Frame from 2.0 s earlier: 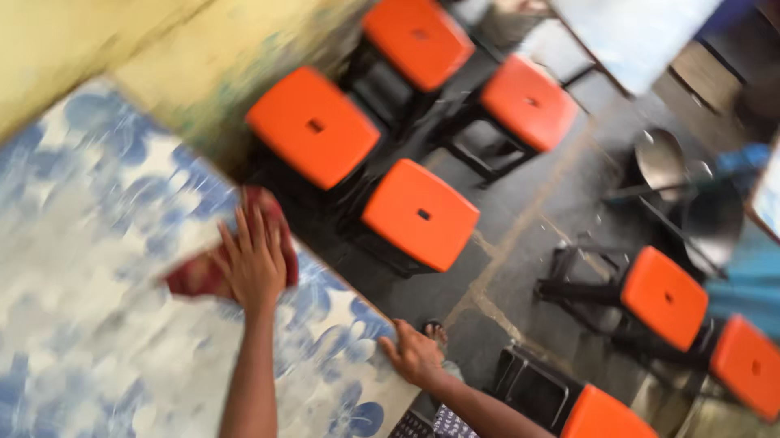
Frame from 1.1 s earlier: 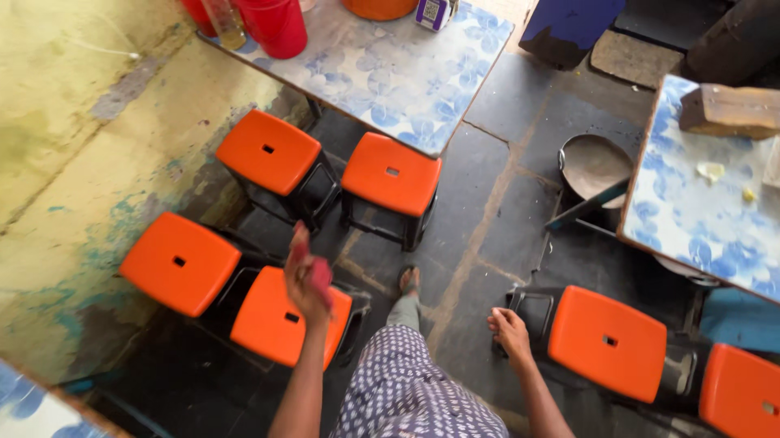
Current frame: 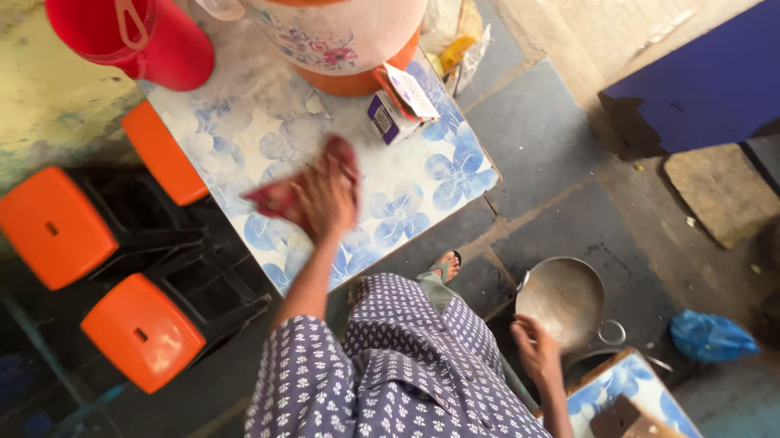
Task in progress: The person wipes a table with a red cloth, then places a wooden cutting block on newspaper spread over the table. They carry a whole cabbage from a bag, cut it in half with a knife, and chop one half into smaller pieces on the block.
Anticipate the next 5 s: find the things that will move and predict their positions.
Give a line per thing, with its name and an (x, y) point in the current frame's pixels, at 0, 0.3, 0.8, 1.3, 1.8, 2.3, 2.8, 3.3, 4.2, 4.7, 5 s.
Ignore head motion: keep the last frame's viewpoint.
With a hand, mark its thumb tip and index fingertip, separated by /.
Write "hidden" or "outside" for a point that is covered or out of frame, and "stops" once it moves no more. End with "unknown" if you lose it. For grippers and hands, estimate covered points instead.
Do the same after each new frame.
red cloth: (311, 189) (413, 182) (357, 206) (242, 189) (259, 160) (472, 331) outside outside outside outside outside
wooden cutting block: (634, 423) (634, 423) (634, 423) (634, 423) (634, 423) (634, 423) (634, 423) (634, 423) outside outside outside
left hand: (352, 176)/(331, 146) (455, 185)/(451, 150) (391, 214)/(397, 185) (274, 167)/(257, 142) (297, 149)/(280, 121) (473, 315)/(491, 318) outside outside outside outside/(622, 421) outside/(612, 425)
right hand: (513, 322)/(515, 311) (512, 295)/(513, 282) (489, 297)/(490, 285) (391, 146)/(413, 117) (439, 283)/(447, 266) (456, 351)/(494, 349) outside outside outside outside outside

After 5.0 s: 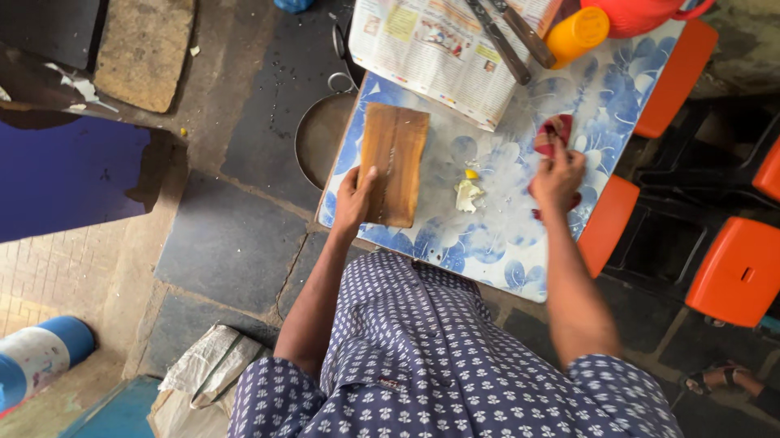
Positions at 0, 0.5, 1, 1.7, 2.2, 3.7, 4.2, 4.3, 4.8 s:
red cloth: (552, 156) (532, 207) (475, 201) (449, 171) (394, 143) (482, 238) (421, 171) (422, 180) (399, 184)
wooden cutting block: (392, 164) (330, 181) (313, 199) (285, 236) (299, 250) (547, 162) (540, 156) stops
pale vegetable scraps: (468, 192) (468, 192) (468, 192) (468, 192) (468, 192) (468, 192) (406, 208) (405, 210) (395, 225)
left hand: (376, 162)/(375, 160) (308, 189)/(323, 188) (290, 212)/(308, 207) (266, 247)/(284, 239) (280, 255)/(293, 244) (538, 162)/(508, 158) (470, 198)/(444, 166) (392, 215)/(352, 199) (351, 255)/(337, 224)
right hand: (545, 148)/(557, 119) (534, 199)/(535, 193) (461, 198)/(477, 176) (436, 173)/(440, 146) (384, 145)/(364, 129) (454, 233)/(471, 204) (407, 182)/(412, 154) (407, 174)/(404, 149) (392, 191)/(380, 171)

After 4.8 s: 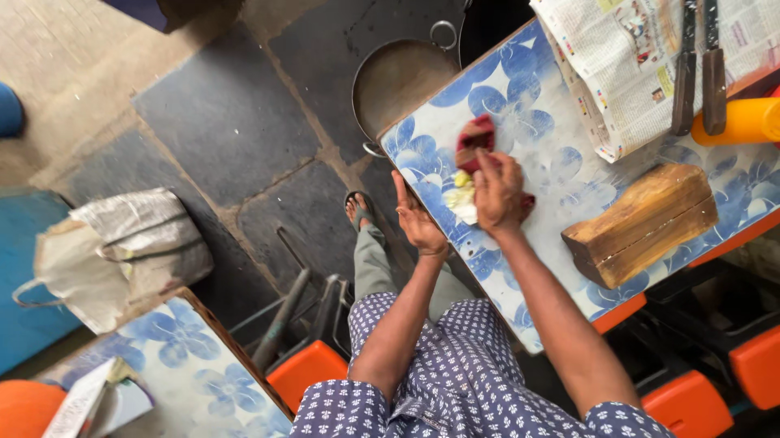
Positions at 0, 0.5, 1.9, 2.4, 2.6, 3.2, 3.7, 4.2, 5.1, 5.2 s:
red cloth: (485, 161) (429, 188) (321, 105) outside outside outside outside outside hidden hidden
pale vegetable scraps: (461, 198) (415, 207) (294, 136) outside outside hidden hidden hidden hidden hidden
left hand: (392, 201)/(393, 161) (374, 196)/(391, 159) (246, 87)/(273, 61) outside outside outside outside outside outside outside
right hand: (472, 164)/(476, 135) (428, 173)/(420, 155) (326, 80)/(319, 62) outside outside outside outside outside outside outside

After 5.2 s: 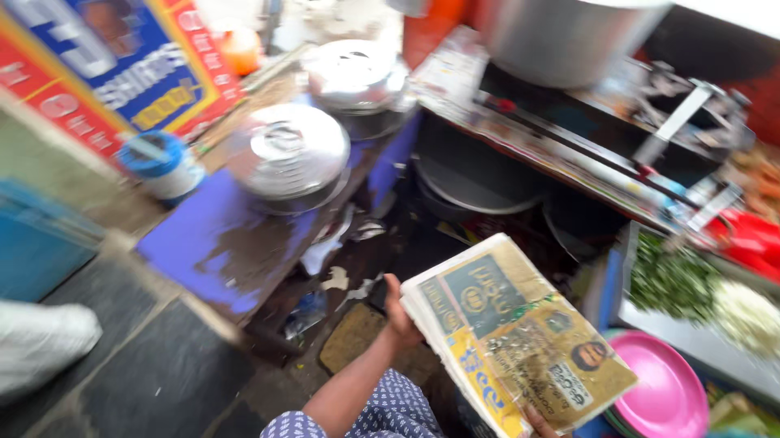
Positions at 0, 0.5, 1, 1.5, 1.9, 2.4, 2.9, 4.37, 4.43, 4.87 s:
folded yellow and green newspaper: (517, 338) (236, 373) outside outside outside outside outside outside stops
left hand: (385, 272)/(447, 274) outside/(132, 412) outside outside outside outside outside outside outside outside
right hand: (519, 375)/(522, 356) (306, 364)/(303, 350) outside outside outside outside outside unknown

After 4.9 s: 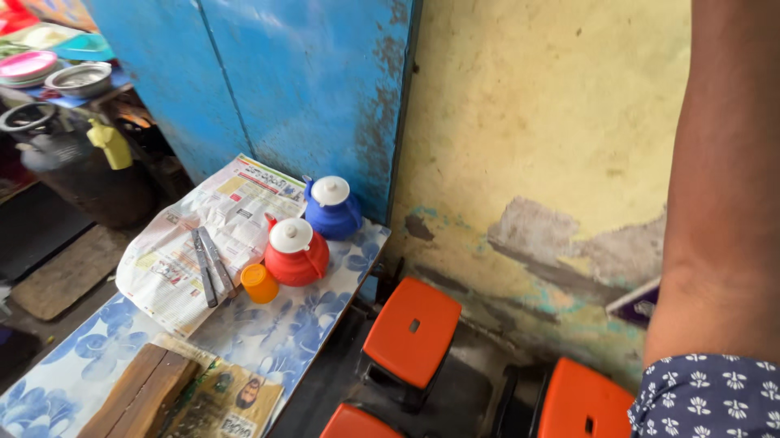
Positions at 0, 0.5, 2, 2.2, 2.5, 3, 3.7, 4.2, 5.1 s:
left hand: (269, 425)/(251, 396) outside outside outside (224, 436)/(171, 429) outside outside outside outside
right hand: (615, 59)/(627, 4) (446, 101)/(435, 66) outside/(214, 399) (256, 391)/(259, 342) unknown

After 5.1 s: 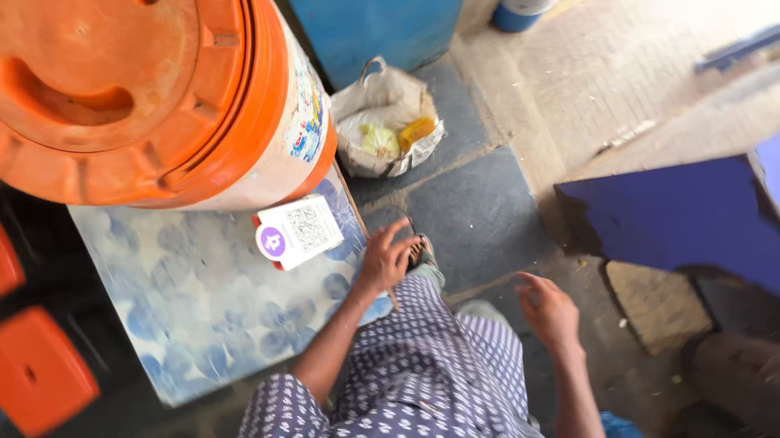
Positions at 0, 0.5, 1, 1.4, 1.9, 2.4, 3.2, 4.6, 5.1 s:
whole cabbage: (379, 141) (379, 141) (379, 141) (368, 155) (410, 97) (437, 234) outside outside outside
left hand: (413, 245)/(420, 234) (382, 213)/(376, 208) (387, 252)/(381, 243) (395, 256)/(384, 244) (384, 222)/(372, 215) (410, 277)/(400, 228) outside outside outside
right hand: (519, 290)/(519, 274) (437, 155)/(434, 150) (366, 152)/(359, 126) (367, 174)/(364, 138) (420, 117)/(409, 105) (485, 231)/(457, 202) outside outside outside

